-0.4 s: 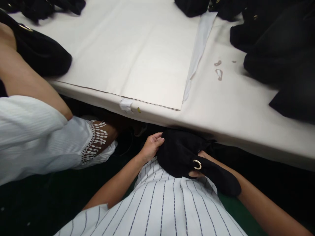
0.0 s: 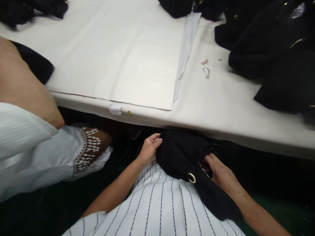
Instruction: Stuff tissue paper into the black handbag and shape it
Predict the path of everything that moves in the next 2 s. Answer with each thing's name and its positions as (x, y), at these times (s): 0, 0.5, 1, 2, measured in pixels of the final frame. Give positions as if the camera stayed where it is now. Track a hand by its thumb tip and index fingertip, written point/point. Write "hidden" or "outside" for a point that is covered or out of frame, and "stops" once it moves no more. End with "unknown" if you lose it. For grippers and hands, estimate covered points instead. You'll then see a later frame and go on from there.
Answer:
black handbag with gold rings: (185, 157) (187, 160) (192, 162) (190, 166)
left hand: (165, 139)/(164, 136) (165, 136)/(160, 135) (170, 143)/(172, 134) (173, 151)/(190, 140)
right hand: (200, 170)/(194, 160) (188, 169)/(178, 159) unknown

